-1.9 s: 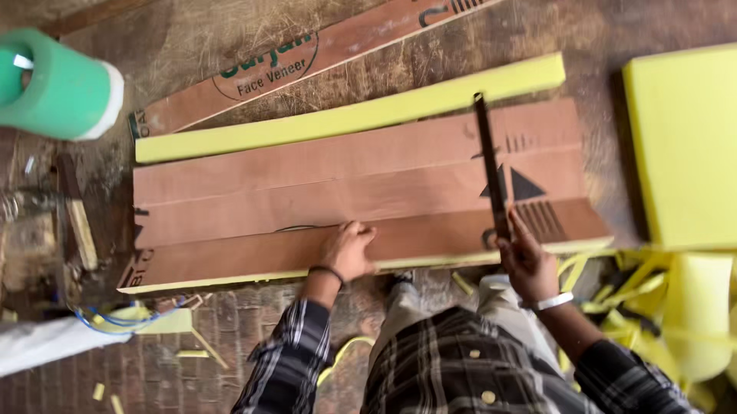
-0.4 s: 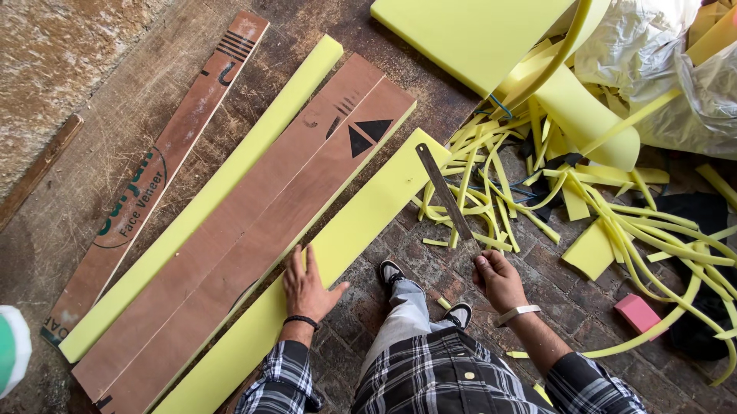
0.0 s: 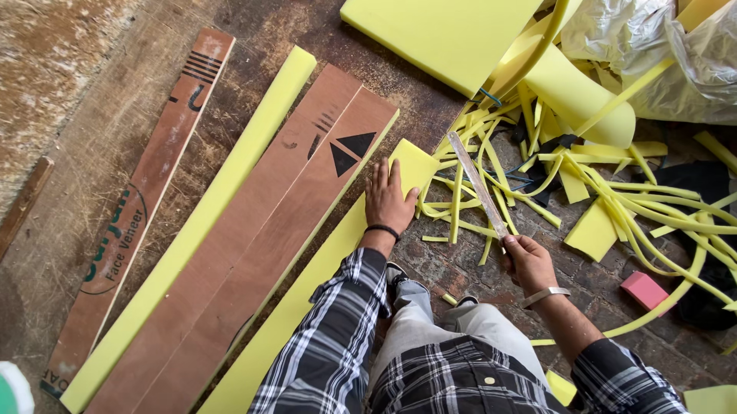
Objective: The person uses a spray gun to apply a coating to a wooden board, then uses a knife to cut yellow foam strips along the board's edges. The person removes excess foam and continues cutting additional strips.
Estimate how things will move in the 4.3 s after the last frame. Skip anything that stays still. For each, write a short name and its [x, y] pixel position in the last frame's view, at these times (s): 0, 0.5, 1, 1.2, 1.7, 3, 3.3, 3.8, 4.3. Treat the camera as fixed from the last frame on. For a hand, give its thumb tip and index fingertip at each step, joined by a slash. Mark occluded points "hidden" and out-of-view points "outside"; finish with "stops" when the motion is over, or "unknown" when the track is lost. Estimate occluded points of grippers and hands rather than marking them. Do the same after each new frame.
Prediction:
long steel blade knife: [478, 186] [444, 165] [432, 166] [455, 187] [452, 199] [464, 128] [435, 156] [419, 174] [372, 231]
plywood strip with yellow foam: [317, 282] [301, 276] [314, 274] [310, 268] [301, 274] [374, 210] [367, 219] [361, 234] [340, 258]
left hand: [418, 187]/[393, 159] [425, 180]/[398, 146] [416, 186]/[388, 154] [415, 184]/[387, 151] [413, 192]/[389, 151] [397, 203]/[395, 169] [398, 198]/[396, 163] [402, 185]/[394, 148] [341, 268]/[341, 239]
right hand: [510, 238]/[502, 245] [487, 193]/[485, 202] [481, 197]/[482, 209] [487, 205]/[490, 219] [502, 224]/[505, 235] [434, 196]/[424, 202] [411, 217]/[402, 219] [384, 247]/[376, 250] [349, 289]/[343, 292]

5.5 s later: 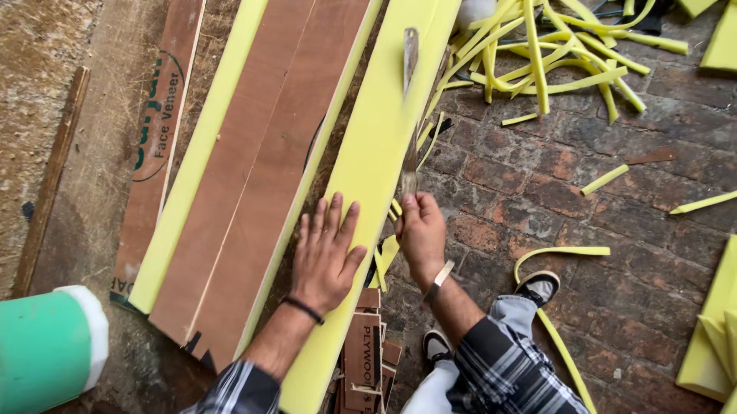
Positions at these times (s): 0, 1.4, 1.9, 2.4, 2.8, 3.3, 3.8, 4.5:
long steel blade knife: [410, 113] outside [352, 379] [461, 244] [538, 136] outside outside outside
plywood strip with yellow foam: [368, 161] [363, 253] [368, 253] [378, 163] [400, 101] [413, 89] [434, 15] outside
left hand: [370, 243]/[358, 197] [354, 200]/[372, 177] [363, 214]/[366, 171] [381, 230]/[361, 188] [400, 218]/[375, 180] [409, 139]/[375, 131] [447, 28]/[397, 23] [459, 21]/[419, 10]
right hand: [412, 213]/[407, 222] outside outside [467, 318]/[459, 324] [556, 218]/[541, 227] [623, 43]/[613, 60] outside outside

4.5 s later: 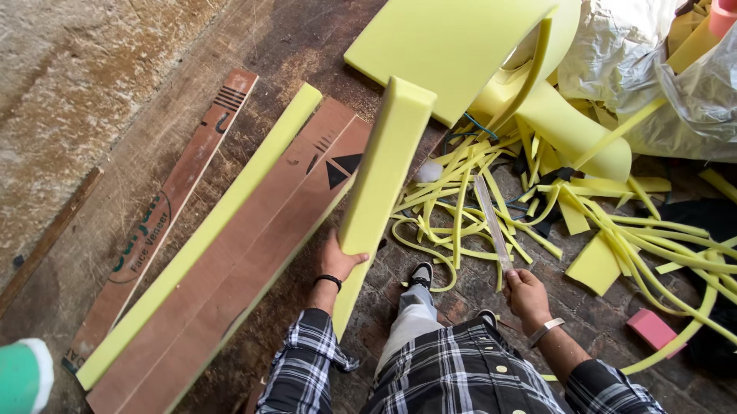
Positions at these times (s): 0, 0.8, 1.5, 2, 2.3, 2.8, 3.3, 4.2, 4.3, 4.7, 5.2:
long steel blade knife: [493, 223] [450, 195] [420, 202] [452, 164] [426, 170] [420, 165] [429, 177] [455, 195] [447, 208] [438, 176] [417, 168]
plywood strip with yellow foam: [366, 219] [321, 295] [336, 314] [313, 289] [316, 267] [325, 249] [326, 252] [309, 256] [327, 246] [357, 211] [361, 211]
left hand: [369, 256]/[347, 230] [247, 354]/[256, 334] [297, 372]/[317, 386] [420, 191]/[401, 172] [441, 199]/[397, 164] [437, 211]/[400, 166] [438, 211]/[397, 167] [382, 223]/[374, 190] [379, 231]/[376, 198] [394, 202]/[386, 178] [383, 180]/[382, 153]
right hand: [509, 270]/[501, 278] [440, 265]/[445, 256] [446, 248]/[445, 253] [491, 196]/[488, 207] [469, 195]/[468, 206] [459, 188]/[460, 200] [465, 197]/[464, 210] [481, 250]/[477, 258] [463, 253]/[456, 260] [427, 230]/[420, 234] [400, 217]/[392, 220]

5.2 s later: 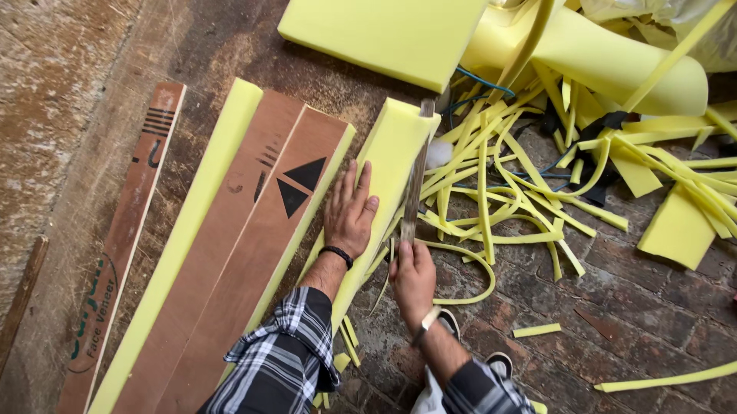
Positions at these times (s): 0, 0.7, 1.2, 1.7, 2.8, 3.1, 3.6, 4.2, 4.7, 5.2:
long steel blade knife: [417, 173] [385, 269] [363, 325] [342, 337] [302, 396] outside outside outside outside outside
plywood strip with yellow foam: [357, 241] [360, 256] [339, 273] [333, 284] [303, 340] [299, 356] [291, 387] [317, 393] [317, 373] [306, 303]
left hand: [377, 198]/[368, 164] [383, 191]/[380, 160] [359, 210]/[351, 174] [321, 343]/[310, 305] outside outside outside outside outside/[283, 412] outside/[247, 413]
right hand: [408, 239]/[399, 243] [376, 328]/[368, 336] [357, 389]/[349, 396] [333, 406]/[326, 411] outside outside outside outside outside outside

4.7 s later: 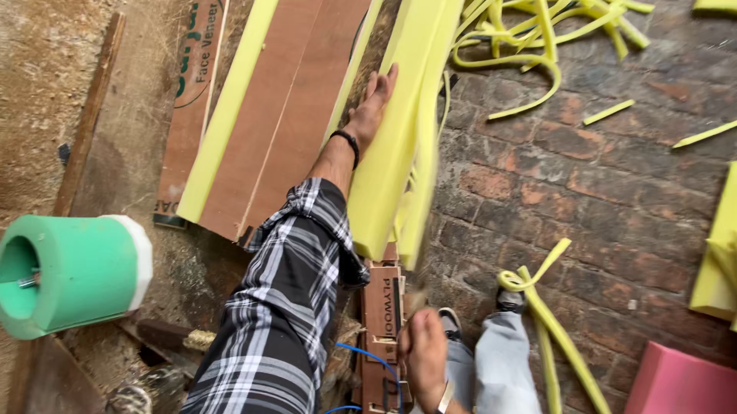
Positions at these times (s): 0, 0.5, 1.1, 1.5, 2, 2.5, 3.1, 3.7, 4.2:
long steel blade knife: [417, 259] [566, 134] outside outside outside outside outside outside outside
plywood strip with yellow foam: [397, 115] [377, 46] outside outside outside outside outside outside hidden
plywood strip with yellow foam and black triangles: [305, 109] [305, 109] [305, 109] [305, 109] [305, 109] [305, 109] [305, 109] [354, 81] [362, 100]
left hand: [383, 81]/[392, 67] [393, 150]/[351, 90] [466, 57]/outside outside outside outside [415, 52]/[398, 44] [373, 10]/outside [400, 20]/[358, 2]
right hand: [418, 321]/[413, 331] [563, 207]/[551, 216] outside outside outside outside outside outside outside

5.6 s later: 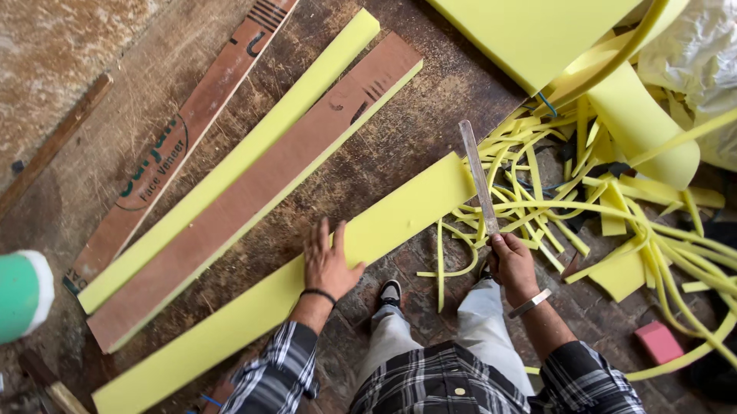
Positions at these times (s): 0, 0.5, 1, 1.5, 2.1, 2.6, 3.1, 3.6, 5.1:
long steel blade knife: [478, 178] [447, 168] [452, 175] [465, 194] [517, 192] [468, 169] [477, 131] [460, 129] [304, 294]
plywood strip with yellow foam and black triangles: [288, 287] [348, 227] [362, 189] [339, 207] [351, 223] [373, 187] [377, 198] [381, 207] [296, 304]
left hand: [364, 263]/[341, 221] [426, 174]/[383, 157] [425, 177]/[379, 157] [424, 194]/[378, 154] [416, 217]/[397, 166] [405, 192]/[396, 153] unknown
right hand: [497, 236]/[490, 246] [493, 207]/[491, 217] [489, 208]/[491, 220] [499, 219]/[504, 231] [527, 255]/[519, 263] [443, 222]/[435, 225] [446, 182]/[435, 189] [419, 196]/[407, 201] [289, 326]/[282, 331]

